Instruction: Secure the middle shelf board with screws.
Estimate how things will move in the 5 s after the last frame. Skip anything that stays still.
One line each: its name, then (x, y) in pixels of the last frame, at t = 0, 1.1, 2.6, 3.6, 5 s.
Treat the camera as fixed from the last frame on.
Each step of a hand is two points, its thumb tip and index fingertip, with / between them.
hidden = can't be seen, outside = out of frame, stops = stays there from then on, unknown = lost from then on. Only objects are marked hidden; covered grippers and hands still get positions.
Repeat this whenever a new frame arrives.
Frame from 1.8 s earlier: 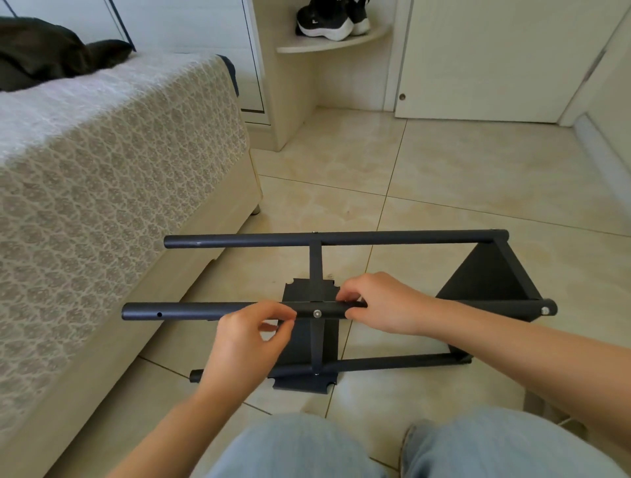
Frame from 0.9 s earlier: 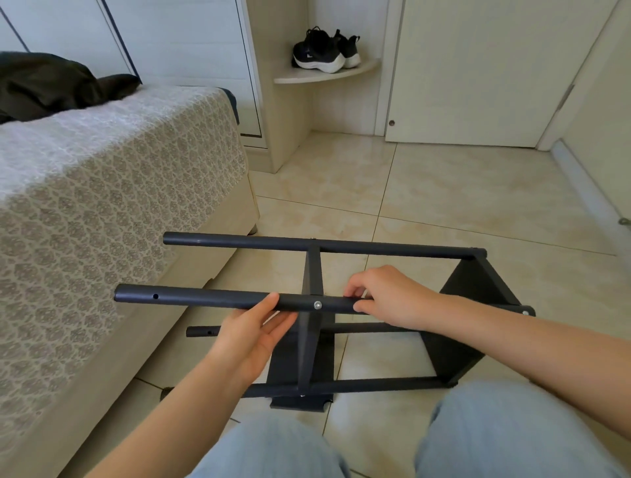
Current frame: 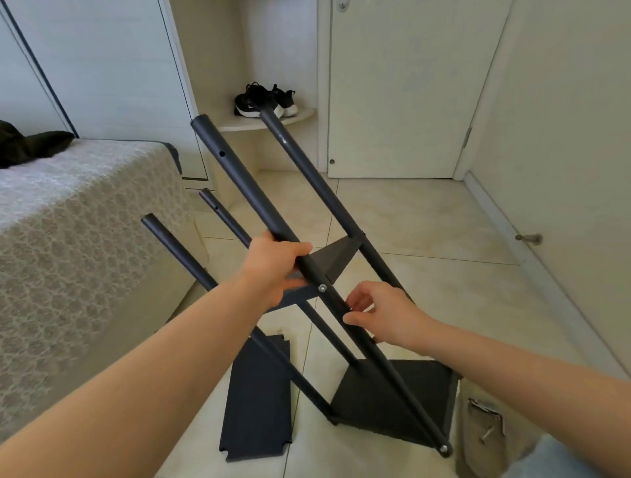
black shelf rack with four posts: (320, 291) (360, 301) (377, 311) (395, 314) (371, 310)
left hand: (311, 247)/(299, 235) (342, 283)/(335, 256) (312, 279)/(312, 254) (349, 346)/(381, 308) (310, 276)/(305, 265)
right hand: (342, 312)/(344, 302) (447, 252)/(462, 227) (396, 323)/(400, 302) (496, 309)/(503, 315) (482, 302)/(498, 271)

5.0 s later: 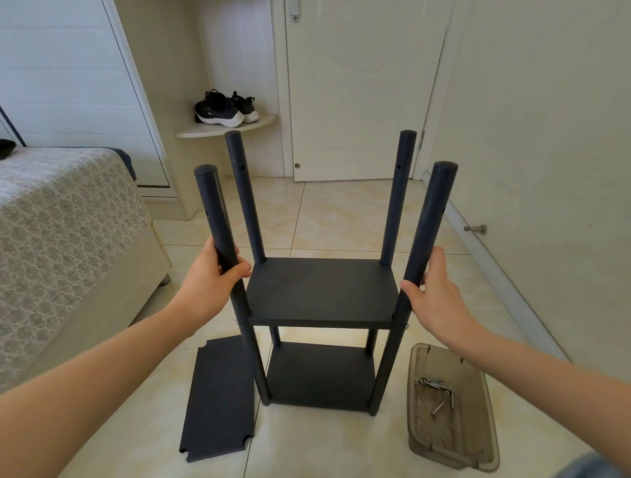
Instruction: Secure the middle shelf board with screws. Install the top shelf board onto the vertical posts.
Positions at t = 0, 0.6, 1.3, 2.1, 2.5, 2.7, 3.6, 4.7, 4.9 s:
black shelf board with notched corners: (220, 396) (220, 396) (220, 396) (223, 393) (215, 391) (205, 383) (152, 277) (285, 113) (312, 119)
left hand: (246, 264)/(240, 254) (247, 285)/(240, 275) (151, 397)/(156, 401) (202, 441)/(192, 433) (188, 412)/(187, 424) (178, 389)/(175, 401) (33, 251)/(52, 267) (150, 92)/(157, 107) (194, 90)/(194, 111)
right hand: (403, 278)/(415, 250) (397, 313)/(407, 319) (261, 407)/(262, 397) (236, 431)/(252, 428) (232, 417)/(246, 414) (218, 402)/(225, 402) (213, 269)/(207, 279) (401, 86)/(393, 96) (418, 98)/(410, 108)

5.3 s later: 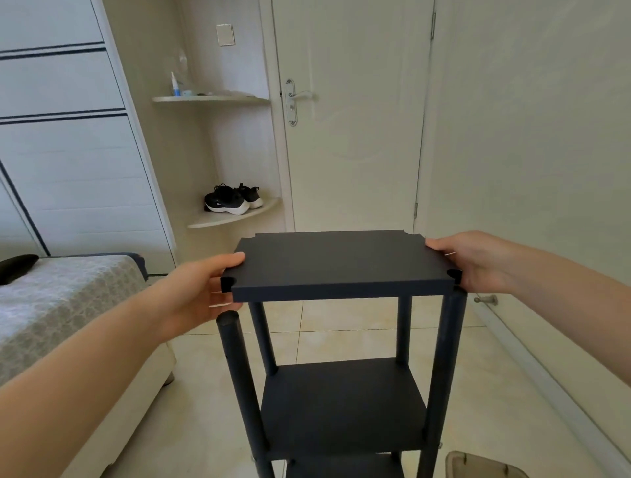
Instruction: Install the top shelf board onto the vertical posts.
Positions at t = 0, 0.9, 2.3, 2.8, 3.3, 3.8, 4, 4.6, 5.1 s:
black shelf board with notched corners: (340, 262) (344, 277) (337, 282) (334, 284) (330, 296) (335, 295) (337, 293) (337, 293) (338, 285)
left hand: (250, 258)/(251, 270) (248, 276)/(256, 289) (244, 291)/(249, 297) (240, 294)/(243, 300) (242, 298)/(246, 302) (239, 295)/(250, 305) stops
right hand: (425, 247)/(418, 255) (427, 252)/(423, 264) (432, 263)/(435, 275) (429, 265)/(423, 285) (436, 297)/(438, 304) (433, 286)/(432, 294) (434, 281)/(433, 289) (435, 278)/(433, 288) (434, 267)/(429, 274)

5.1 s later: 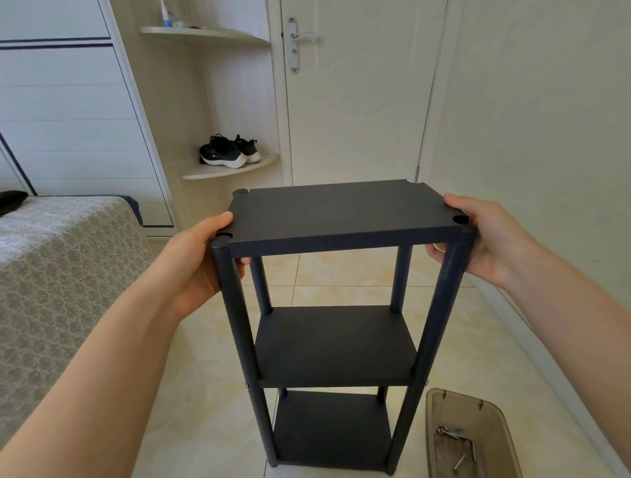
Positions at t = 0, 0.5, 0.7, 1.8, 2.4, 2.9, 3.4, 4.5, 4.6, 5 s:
black shelf rack with four posts: (335, 346) (335, 346) (335, 346) (335, 346) (335, 346) (335, 346) (335, 346) (349, 343) (352, 344) (350, 349)
black shelf board with notched corners: (338, 213) (340, 211) (340, 212) (334, 213) (332, 212) (330, 220) (329, 227) (339, 225) (344, 226) (346, 228)
left hand: (235, 213)/(250, 228) (237, 212)/(250, 226) (235, 212)/(250, 227) (233, 209)/(241, 223) (230, 207)/(238, 221) (233, 210)/(240, 225) (231, 214)/(243, 233) (274, 233)/(294, 245) (292, 237)/(309, 247) (313, 242)/(316, 227)
right hand: (438, 197)/(432, 205) (442, 186)/(434, 197) (442, 187)/(434, 198) (437, 182)/(434, 202) (435, 190)/(425, 203) (430, 210)/(426, 220) (429, 220)/(423, 228) (393, 230)/(379, 251) (385, 223)/(374, 241) (375, 237)/(370, 229)

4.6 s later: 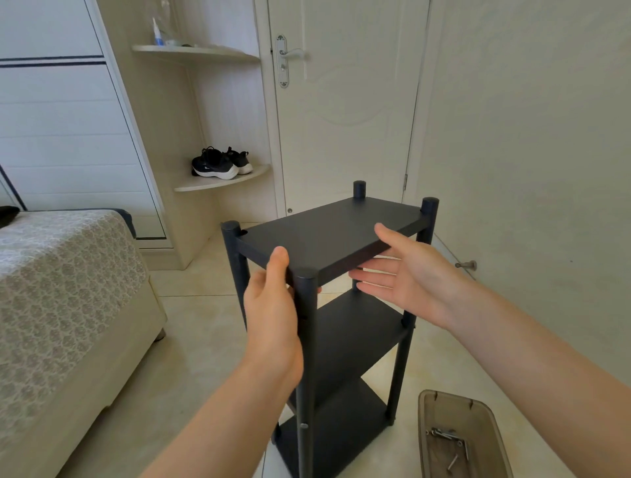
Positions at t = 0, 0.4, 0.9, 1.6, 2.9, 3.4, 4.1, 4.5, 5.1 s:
black shelf board with notched corners: (331, 234) (333, 235) (331, 239) (331, 239) (331, 244) (332, 244) (333, 247) (326, 246) (327, 233)
left hand: (283, 245)/(299, 254) (302, 249)/(306, 235) (303, 268)/(297, 251) (302, 268)/(298, 249) (302, 277)/(303, 260) (305, 275)/(307, 262) (310, 276)/(305, 258) (303, 273)/(302, 255) (326, 263)/(295, 254)
right hand: (369, 230)/(361, 247) (360, 243)/(356, 236) (351, 262)/(346, 253) (353, 261)/(346, 251) (392, 231)/(388, 231) (411, 210)/(421, 236) (412, 209)/(417, 211) (408, 205)/(410, 218) (357, 254)/(366, 250)

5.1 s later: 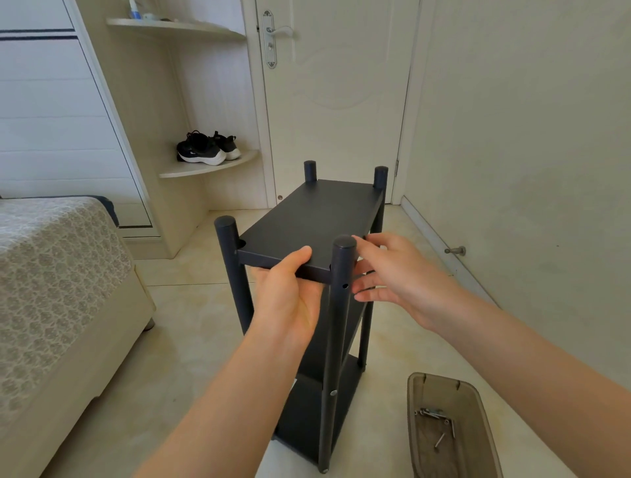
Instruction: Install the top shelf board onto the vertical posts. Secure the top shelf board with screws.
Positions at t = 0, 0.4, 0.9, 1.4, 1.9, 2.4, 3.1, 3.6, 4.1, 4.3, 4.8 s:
black shelf rack with four posts: (325, 325) (318, 331) (318, 331) (319, 329) (342, 326) (349, 342) stops
black shelf board with notched corners: (315, 220) (308, 222) (308, 223) (307, 222) (324, 224) (332, 230) (336, 239) (337, 239) (339, 243) (335, 241) (342, 242)
translucent brown plastic box: (451, 429) (451, 429) (451, 429) (451, 429) (451, 429) (451, 429) (447, 442) (417, 477) outside stops
silver screw: (440, 441) (440, 441) (440, 441) (440, 441) (440, 441) (440, 441) (440, 441) hidden hidden hidden (400, 476)
left hand: (315, 251)/(283, 241) (307, 252)/(281, 245) (307, 256)/(289, 250) (314, 254)/(302, 248) (354, 256)/(353, 263) (382, 281)/(371, 266) (383, 283)/(376, 265) (385, 283)/(378, 267) (386, 285)/(378, 268) (386, 282)/(376, 267) (390, 283)/(381, 268)
right hand: (346, 241)/(356, 237) (332, 248)/(349, 232) (332, 251)/(338, 240) (340, 249)/(341, 239) (372, 237)/(371, 222) (417, 342)/(417, 354) (400, 465)/(413, 473) outside outside outside outside

